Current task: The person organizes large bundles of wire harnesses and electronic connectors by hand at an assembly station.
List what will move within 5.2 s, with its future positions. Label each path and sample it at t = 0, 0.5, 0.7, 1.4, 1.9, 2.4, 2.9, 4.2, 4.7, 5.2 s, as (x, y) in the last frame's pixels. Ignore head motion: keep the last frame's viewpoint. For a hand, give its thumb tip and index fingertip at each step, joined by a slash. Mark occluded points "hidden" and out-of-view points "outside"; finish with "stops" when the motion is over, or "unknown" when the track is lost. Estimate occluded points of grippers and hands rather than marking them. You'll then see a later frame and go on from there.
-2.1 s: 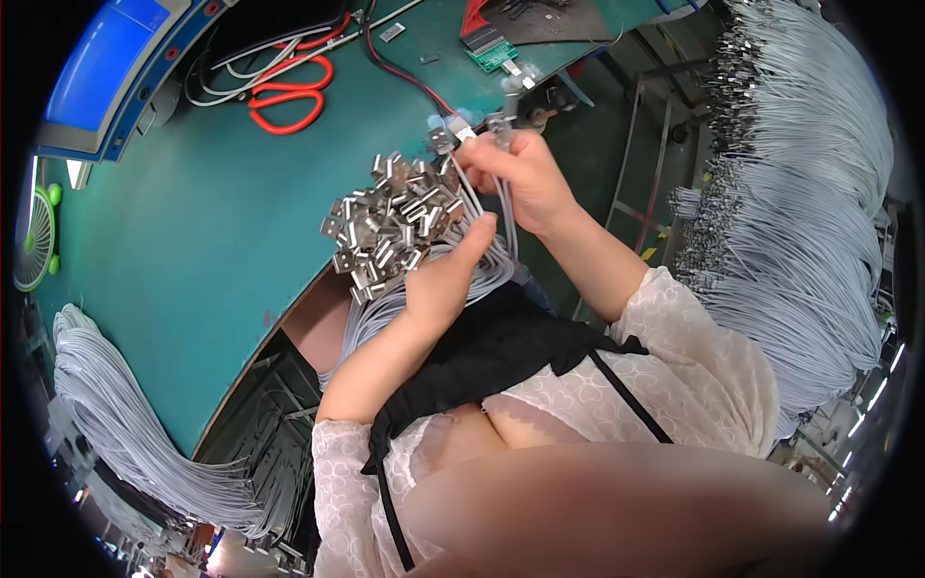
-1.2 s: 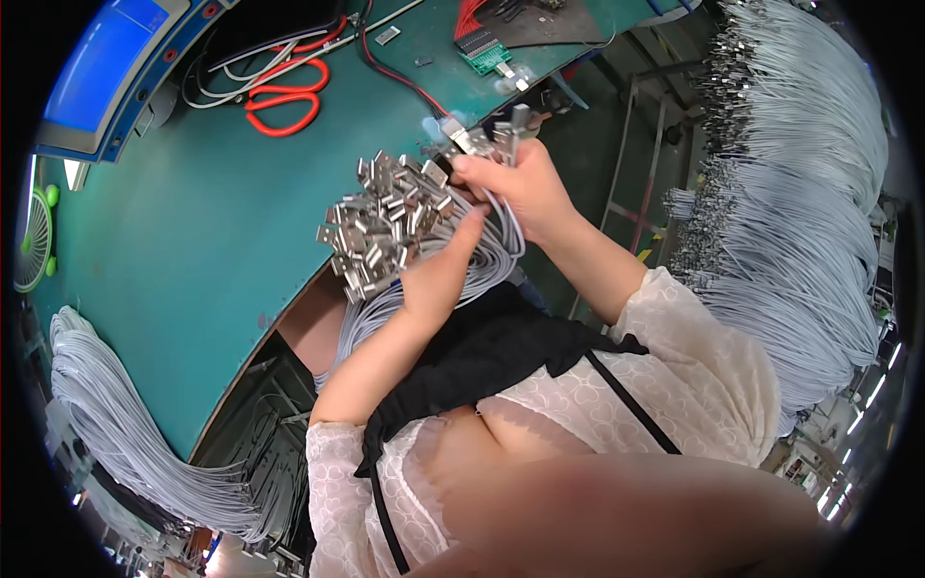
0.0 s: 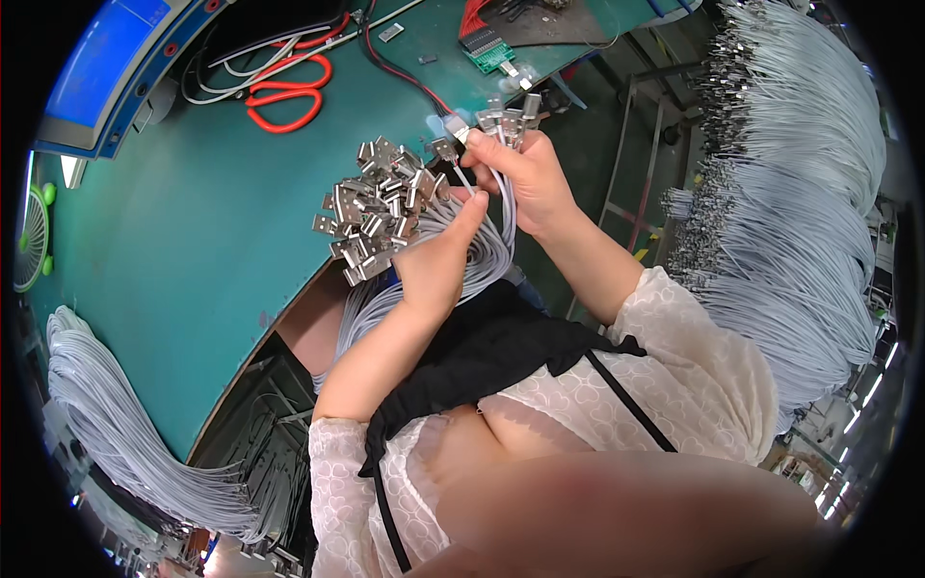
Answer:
bundle of grey USB cables: (405, 220) (405, 226) (403, 226) (418, 248) (404, 221) (408, 247) (409, 217) (412, 260) (412, 240) (397, 233)
left hand: (477, 200)/(461, 188) (475, 205)/(467, 189) (474, 204)/(465, 190) (487, 236)/(475, 219) (469, 200)/(448, 182) (479, 224)/(465, 210) (475, 193)/(452, 179) (480, 226)/(485, 227) (493, 233)/(480, 219) (467, 207)/(450, 199)
right hand: (475, 137)/(471, 153) (482, 148)/(482, 164) (483, 145)/(483, 161) (473, 151)/(469, 167) (463, 150)/(462, 159) (482, 156)/(483, 174) (456, 142)/(454, 158) (485, 155)/(471, 166) (481, 147)/(476, 148) (463, 160)/(461, 160)

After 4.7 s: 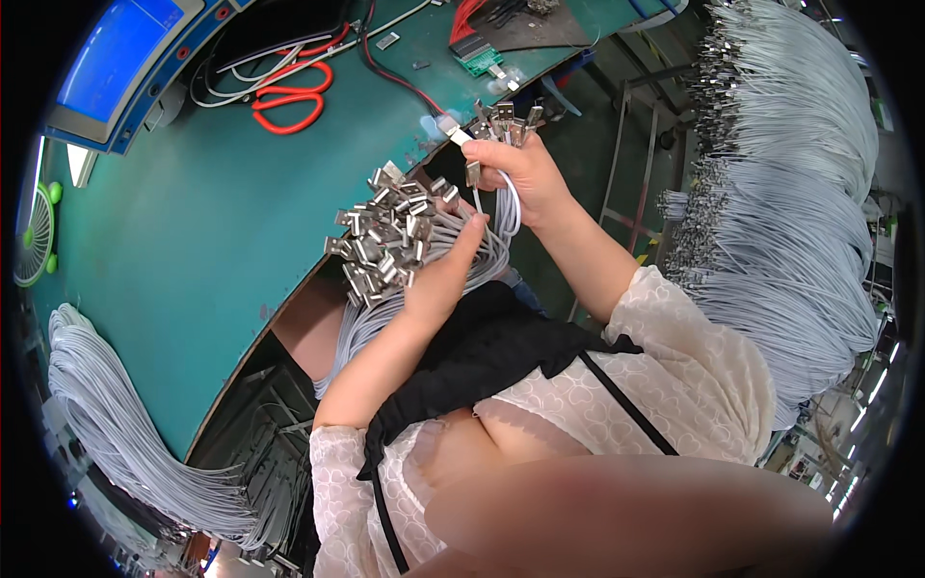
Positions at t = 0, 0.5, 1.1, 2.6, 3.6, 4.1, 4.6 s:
bundle of grey USB cables: (409, 237) (394, 229) (400, 217) (394, 234) (394, 230) (414, 246) (405, 241)
left hand: (487, 230)/(474, 217) (461, 204)/(445, 197) (466, 196)/(451, 191) (463, 193)/(450, 191) (456, 206)/(443, 194) (485, 226)/(472, 208) (476, 217)/(468, 202)
right hand: (473, 146)/(469, 148) (456, 158)/(455, 159) (450, 147)/(449, 153) (469, 142)/(468, 139) (466, 141)/(465, 139) (466, 157)/(466, 161) (468, 156)/(466, 150)

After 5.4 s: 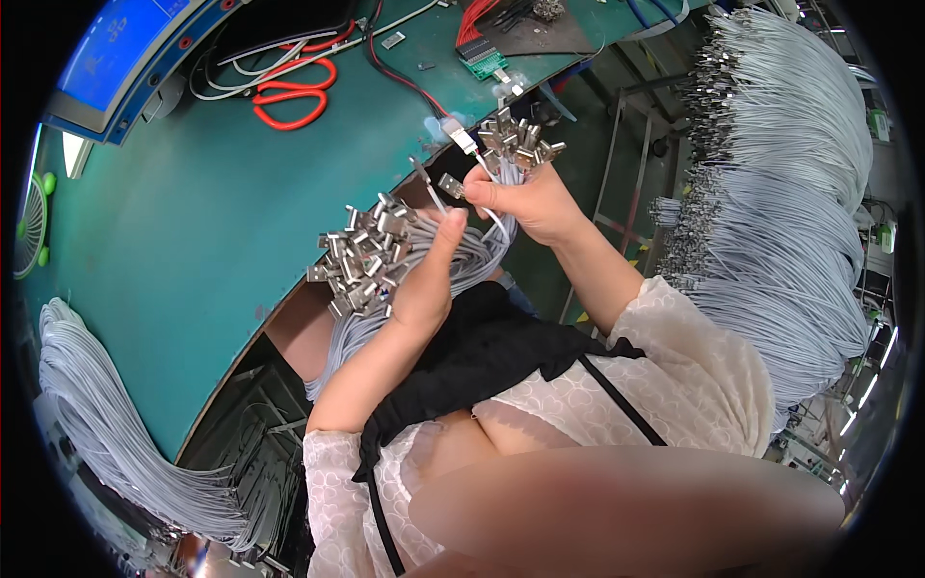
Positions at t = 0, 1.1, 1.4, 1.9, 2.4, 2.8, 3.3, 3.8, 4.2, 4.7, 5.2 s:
bundle of grey USB cables: (393, 254) (404, 239) (396, 234) (404, 240) (395, 237) (405, 249) (406, 233) (393, 233) (413, 236) (400, 232) (398, 236)
left hand: (462, 222)/(448, 214) (468, 210)/(462, 200) (453, 204)/(446, 196) (468, 210)/(462, 200) (459, 205)/(447, 204) (476, 213)/(463, 208) (474, 209)/(463, 209) (451, 196)/(442, 196) (474, 210)/(473, 199) (464, 203)/(456, 195) (467, 214)/(445, 196)
right hand: (471, 188)/(474, 181) (481, 158)/(487, 158) (476, 139)/(479, 138) (479, 151)/(482, 146) (470, 143)/(474, 139) (474, 162)/(476, 155) (452, 155)/(455, 146) (468, 147)/(470, 137) (452, 159)/(455, 155) (468, 145)/(468, 140) (472, 156)/(472, 146)

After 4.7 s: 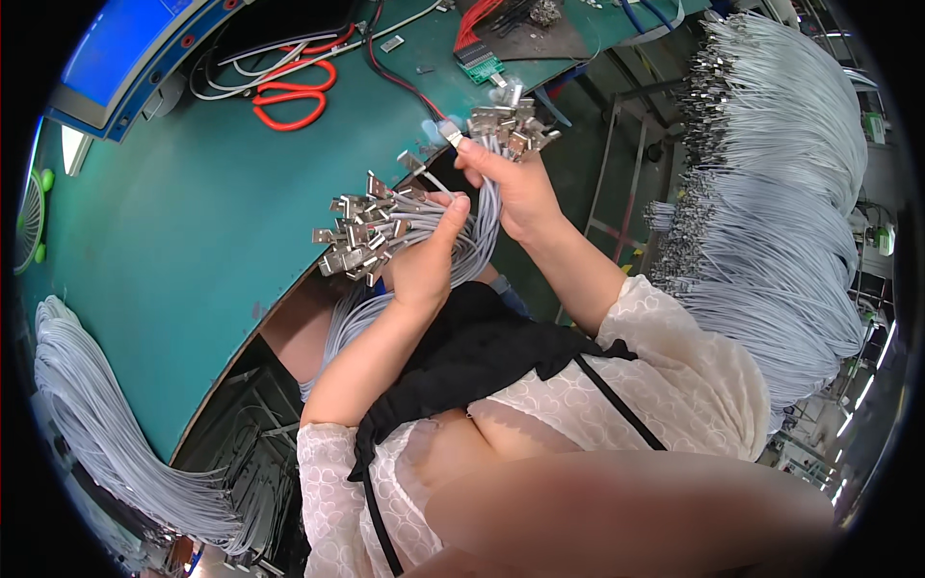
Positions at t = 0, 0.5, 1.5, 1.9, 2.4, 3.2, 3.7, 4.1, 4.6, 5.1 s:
bundle of grey USB cables: (396, 231) (395, 235) (389, 230) (379, 237) (384, 256) (394, 218) (407, 232) (385, 230) (416, 225) (396, 236)
left hand: (460, 204)/(452, 196) (463, 214)/(442, 196) (464, 199)/(444, 196) (447, 208)/(426, 206) (461, 223)/(456, 224) (456, 193)/(444, 192) (468, 209)/(457, 195) (462, 197)/(452, 191) (481, 201)/(472, 190) (464, 215)/(463, 213)
right hand: (464, 146)/(465, 141) (468, 156)/(469, 147) (469, 147)/(472, 140) (467, 140)/(465, 131) (546, 131)/(559, 113) (460, 141)/(460, 168) (463, 162)/(457, 169) (468, 144)/(470, 155) (463, 140)/(464, 149) (457, 165)/(454, 188)

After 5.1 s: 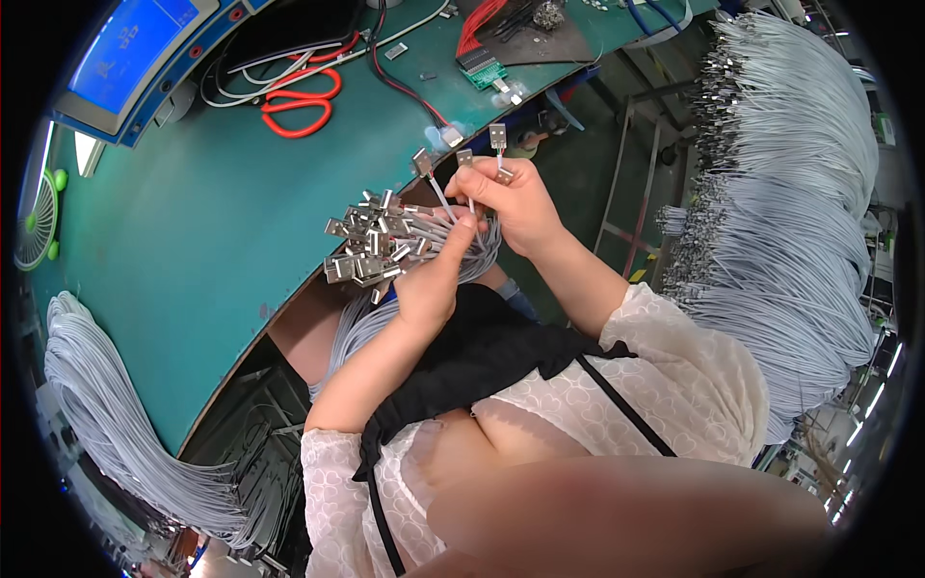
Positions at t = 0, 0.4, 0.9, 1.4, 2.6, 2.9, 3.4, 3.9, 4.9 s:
bundle of grey USB cables: (402, 240) (393, 245) (404, 234) (397, 237) (419, 243) (398, 221) (397, 230) (415, 236) (414, 226)
left hand: (469, 220)/(469, 218) (467, 215)/(457, 215) (474, 220)/(461, 217) (466, 213)/(454, 212) (485, 219)/(472, 216) (455, 196)/(446, 185) (452, 207)/(432, 183) (473, 227)/(461, 210) (472, 210)/(454, 198)
right hand: (462, 170)/(460, 193) (469, 146)/(474, 175) (473, 156)/(471, 178) (455, 164)/(452, 175) (478, 154)/(475, 169) (447, 174)/(446, 184) (452, 154)/(448, 160) (462, 169)/(448, 186) (460, 162)/(463, 169)

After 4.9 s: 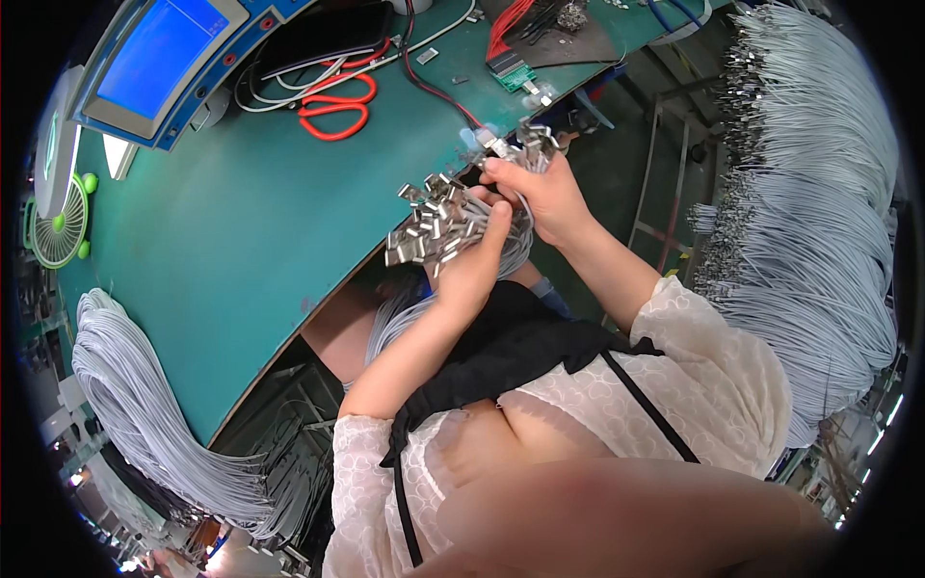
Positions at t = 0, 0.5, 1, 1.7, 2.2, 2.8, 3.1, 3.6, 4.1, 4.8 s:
bundle of grey USB cables: (451, 224) (441, 230) (438, 237) (437, 234) (432, 233) (454, 228) (441, 235) (444, 236) (443, 236) (442, 213)
left hand: (506, 209)/(488, 197) (501, 207)/(489, 200) (501, 211)/(491, 205) (498, 208)/(486, 201) (498, 206)/(489, 205) (512, 210)/(498, 203) (507, 216)/(489, 210) (511, 222)/(492, 217) (509, 216)/(492, 211) (501, 207)/(486, 192)
right hand: (493, 162)/(497, 168) (508, 148)/(506, 162) (502, 165)/(501, 176) (493, 164)/(496, 160) (504, 151)/(505, 154) (501, 168)/(504, 163) (504, 157)/(511, 151) (501, 150)/(502, 148) (503, 158)/(507, 153) (501, 159)/(504, 151)

